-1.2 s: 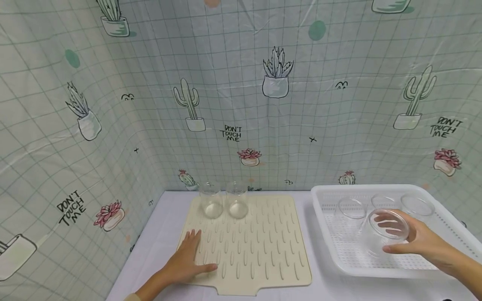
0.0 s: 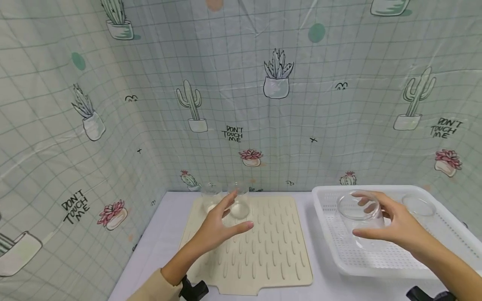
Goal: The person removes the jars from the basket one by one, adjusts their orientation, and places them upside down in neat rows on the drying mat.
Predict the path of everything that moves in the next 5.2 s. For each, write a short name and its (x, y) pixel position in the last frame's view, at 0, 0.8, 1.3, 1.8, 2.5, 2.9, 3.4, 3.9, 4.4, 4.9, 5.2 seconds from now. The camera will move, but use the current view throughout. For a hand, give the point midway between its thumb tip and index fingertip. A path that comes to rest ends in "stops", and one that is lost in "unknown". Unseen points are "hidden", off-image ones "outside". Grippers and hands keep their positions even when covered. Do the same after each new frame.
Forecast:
clear glass jar: (361, 217) (324, 208) (308, 207) (302, 212) (301, 214) (298, 211) (294, 207) (294, 206) (290, 207) (288, 206) (288, 203)
left hand: (246, 204) (280, 197) (297, 199) (298, 207) (297, 210) (287, 206) (279, 202) (279, 201) (276, 203) (266, 203) (255, 210)
right hand: (354, 211) (314, 207) (303, 207) (298, 212) (296, 215) (304, 210) (314, 202) (307, 201) (302, 201) (299, 199) (300, 196)

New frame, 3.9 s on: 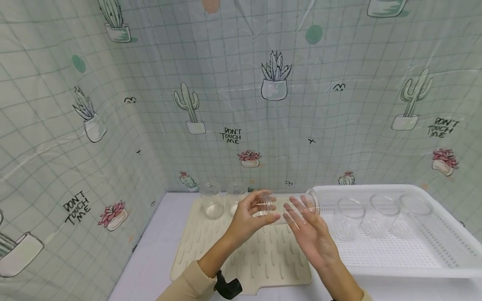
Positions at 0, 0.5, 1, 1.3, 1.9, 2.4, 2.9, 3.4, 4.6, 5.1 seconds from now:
clear glass jar: (290, 207) (287, 207) (285, 207) (285, 203) (277, 199) (273, 200) (267, 202) stops
left hand: (276, 202) (273, 203) (264, 204) (253, 210) (229, 234) (220, 243) (219, 248) (215, 249) unknown
right hand: (304, 201) (299, 202) (297, 200) (298, 196) (285, 188) (273, 187) (270, 190) (265, 192) (271, 181) (287, 166)

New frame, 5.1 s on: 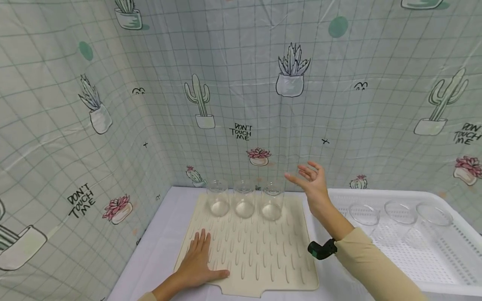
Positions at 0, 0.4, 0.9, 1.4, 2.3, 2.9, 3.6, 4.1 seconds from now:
right hand: (299, 167) (318, 159) (357, 155) (408, 166) (445, 194) (436, 207) (428, 211) (424, 212)

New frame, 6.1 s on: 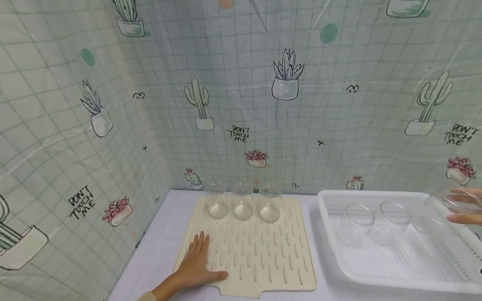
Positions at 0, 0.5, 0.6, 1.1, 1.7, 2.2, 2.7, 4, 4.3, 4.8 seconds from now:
clear glass jar: hidden (424, 200) (416, 197) (378, 187) (333, 190) (301, 194) (282, 207) (268, 214) (264, 211) (261, 207)

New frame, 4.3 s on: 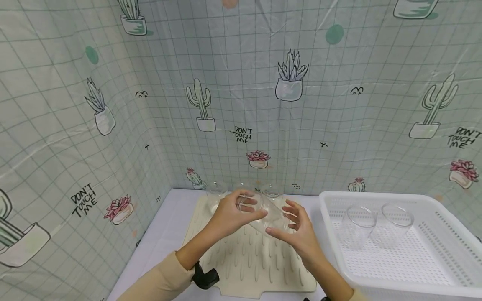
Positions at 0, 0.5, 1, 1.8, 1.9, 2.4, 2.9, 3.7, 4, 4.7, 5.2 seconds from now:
clear glass jar: (267, 212) (263, 208) (266, 208) (268, 209) (268, 208) (269, 209) (261, 205) (229, 215) (219, 225) (210, 231) (207, 234)
left hand: (262, 203) (260, 196) (261, 199) (259, 201) (258, 201) (251, 202) (226, 214) (209, 243) (208, 248) stops
right hand: (279, 212) (282, 212) (280, 210) (281, 205) (282, 204) (282, 201) (273, 195) (234, 203) (222, 211) (209, 221) (205, 223)

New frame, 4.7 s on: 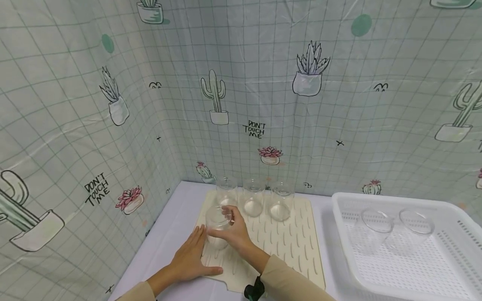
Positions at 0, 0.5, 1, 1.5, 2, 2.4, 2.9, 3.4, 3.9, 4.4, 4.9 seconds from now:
right hand: (218, 217) (214, 219) (214, 220) (219, 217) (223, 216) (222, 218) (223, 220) (234, 214) (273, 200) (332, 183) (387, 174)

